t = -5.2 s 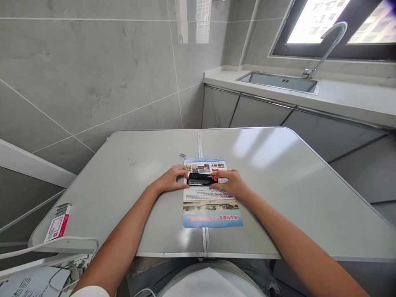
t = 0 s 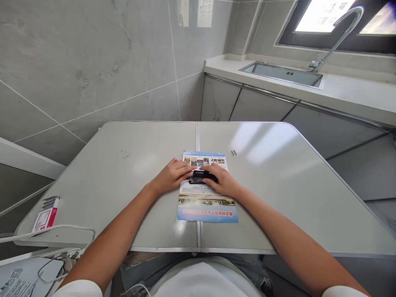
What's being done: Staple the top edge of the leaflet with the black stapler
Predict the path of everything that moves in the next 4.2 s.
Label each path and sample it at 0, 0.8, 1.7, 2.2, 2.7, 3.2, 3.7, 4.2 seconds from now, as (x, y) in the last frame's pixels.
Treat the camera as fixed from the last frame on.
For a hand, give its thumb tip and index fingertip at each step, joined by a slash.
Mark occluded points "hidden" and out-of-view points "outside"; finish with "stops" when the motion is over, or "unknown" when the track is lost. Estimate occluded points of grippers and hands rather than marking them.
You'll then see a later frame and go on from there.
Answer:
black stapler with orange button: (203, 177) (203, 177) (203, 179) (200, 190) (232, 153) (232, 157) (230, 156) (227, 156)
blue and white printed leaflet: (207, 188) (207, 188) (207, 188) (207, 188) (207, 188) (197, 190) stops
left hand: (190, 174)/(198, 169) (191, 180)/(193, 180) (187, 180)/(186, 177) (194, 185)/(194, 181) (192, 174)/(196, 161) (184, 178)/(189, 163) stops
right hand: (203, 179)/(199, 170) (203, 180)/(199, 172) (202, 183)/(200, 175) (199, 193)/(196, 186) (232, 155)/(233, 149) (229, 159)/(228, 153) (229, 157)/(223, 148) (228, 157)/(221, 149)

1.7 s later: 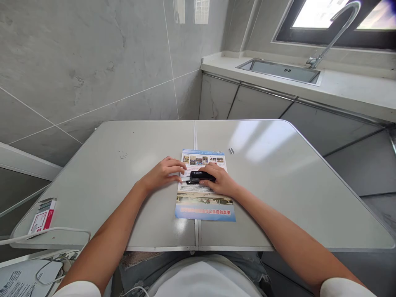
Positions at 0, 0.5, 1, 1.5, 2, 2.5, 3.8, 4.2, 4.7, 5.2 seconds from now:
black stapler with orange button: (201, 177) (198, 189) (230, 151) (229, 155) (228, 154) (225, 154) (230, 152) (197, 174) (206, 188) (239, 188)
blue and white printed leaflet: (204, 186) (204, 186) (204, 186) (194, 189) (194, 189) (194, 190) (196, 190) (197, 191) (214, 196) (246, 198)
left hand: (184, 179)/(183, 177) (192, 184)/(192, 180) (190, 173)/(193, 160) (182, 177)/(187, 162) (183, 178)/(188, 163) (183, 179)/(189, 163) (183, 179)/(188, 162) (183, 173)/(186, 161) (177, 160)/(181, 156) (178, 161)/(181, 157)
right hand: (200, 181)/(198, 174) (197, 192)/(194, 185) (229, 153)/(230, 147) (227, 157)/(225, 151) (227, 155)/(221, 146) (226, 155)/(218, 148) (233, 155)/(230, 147) (200, 177)/(198, 167) (210, 192)/(204, 185) (237, 193)/(235, 184)

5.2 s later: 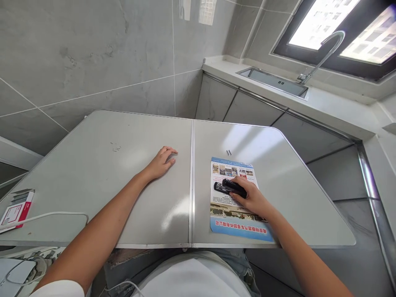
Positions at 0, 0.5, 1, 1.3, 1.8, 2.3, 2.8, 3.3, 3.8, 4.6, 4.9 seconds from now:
black stapler with orange button: (231, 188) (232, 189) (232, 189) (232, 189) (206, 200) (165, 191) (147, 176) stops
blue and white printed leaflet: (237, 198) (236, 197) (236, 197) (237, 199) (214, 209) (173, 203) (156, 188) stops
short silver staple strips: (229, 153) (229, 153) (229, 153) (229, 153) (229, 153) (229, 153) (229, 153) (225, 152) (189, 144) (163, 143) (163, 143)
left hand: (174, 159)/(178, 155) (153, 148)/(150, 141) (152, 148)/(146, 141) (152, 148)/(146, 141) (152, 148)/(147, 141) (149, 148)/(147, 141) (141, 146)/(145, 144) (150, 150)/(151, 147) (144, 147)/(151, 147) stops
right hand: (231, 193)/(229, 185) (262, 156)/(264, 163) (261, 156)/(263, 162) (248, 173)/(239, 171) (211, 211)/(196, 197) (164, 202)/(156, 186) (144, 189)/(141, 177) (220, 150)/(219, 148) (191, 146)/(186, 142) (235, 148)/(234, 151) (256, 155)/(256, 158)

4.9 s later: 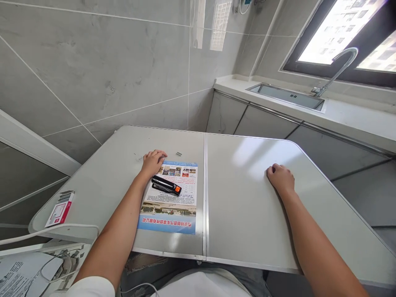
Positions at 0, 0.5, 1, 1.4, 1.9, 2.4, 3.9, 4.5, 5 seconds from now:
black stapler with orange button: (166, 186) (166, 186) (166, 186) (166, 186) (173, 187) (199, 189) (205, 181) (206, 183) (208, 178)
blue and white printed leaflet: (171, 196) (171, 196) (171, 196) (172, 195) (178, 196) (204, 197) (207, 194) stops
left hand: (163, 158)/(167, 157) (162, 158)/(166, 157) (174, 161)/(176, 162) (173, 160)/(175, 161) (170, 157)/(172, 150) (177, 164)/(182, 165) (191, 191)/(187, 183) (191, 190)/(191, 178) (190, 166)/(197, 167)
right hand: (271, 168)/(271, 170) (270, 167)/(270, 170) (267, 167)/(266, 171) (206, 181)/(208, 184) (200, 187)/(195, 189) (224, 189)/(219, 190) (212, 185)/(215, 186) (207, 188)/(203, 180) (214, 190)/(204, 188)

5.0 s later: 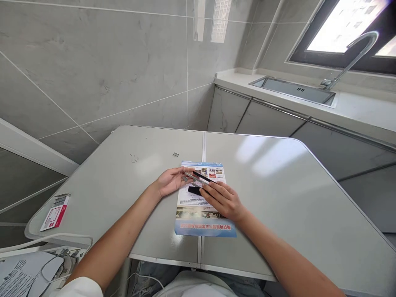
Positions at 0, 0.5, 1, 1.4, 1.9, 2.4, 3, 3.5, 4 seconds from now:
black stapler with orange button: (201, 185) (208, 191) (205, 193) (205, 193) (205, 193) (205, 193) (210, 182) stops
short silver staple strips: (184, 178) (179, 167) (185, 172) (215, 165) (240, 159) stops
short silver staple strips: (176, 154) (176, 154) (176, 154) (176, 154) (180, 158) (186, 163) (193, 172) hidden hidden
left hand: (185, 169)/(193, 170) (182, 161)/(184, 160) (191, 175)/(191, 166) (178, 162)/(181, 160) (174, 163)/(179, 160) (186, 165)/(188, 164) (191, 174)/(193, 171) (197, 182)/(198, 181) (197, 185)/(200, 181)
right hand: (210, 195)/(199, 193) (208, 193)/(207, 184) (196, 176)/(184, 179) (229, 160)/(222, 160) (244, 160)/(238, 160) (219, 168)/(215, 166) (210, 185)/(208, 176) stops

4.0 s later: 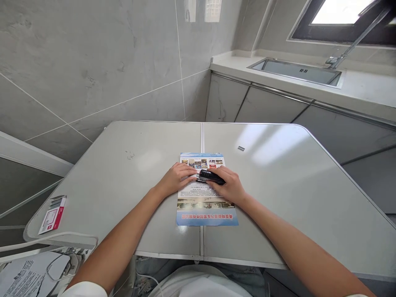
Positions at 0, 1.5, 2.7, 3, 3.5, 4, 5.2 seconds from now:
black stapler with orange button: (211, 177) (238, 160) (224, 157) (223, 157) (223, 159) (223, 158) (239, 153)
blue and white printed leaflet: (205, 189) (198, 199) stops
left hand: (196, 179)/(200, 175) (189, 187)/(190, 166) (189, 189)/(189, 167) stops
right hand: (209, 180)/(206, 172) (235, 164)/(236, 156) (230, 162)/(223, 154) (230, 162)/(223, 155) (230, 162)/(222, 156) (230, 162)/(222, 155) (232, 162)/(226, 155)

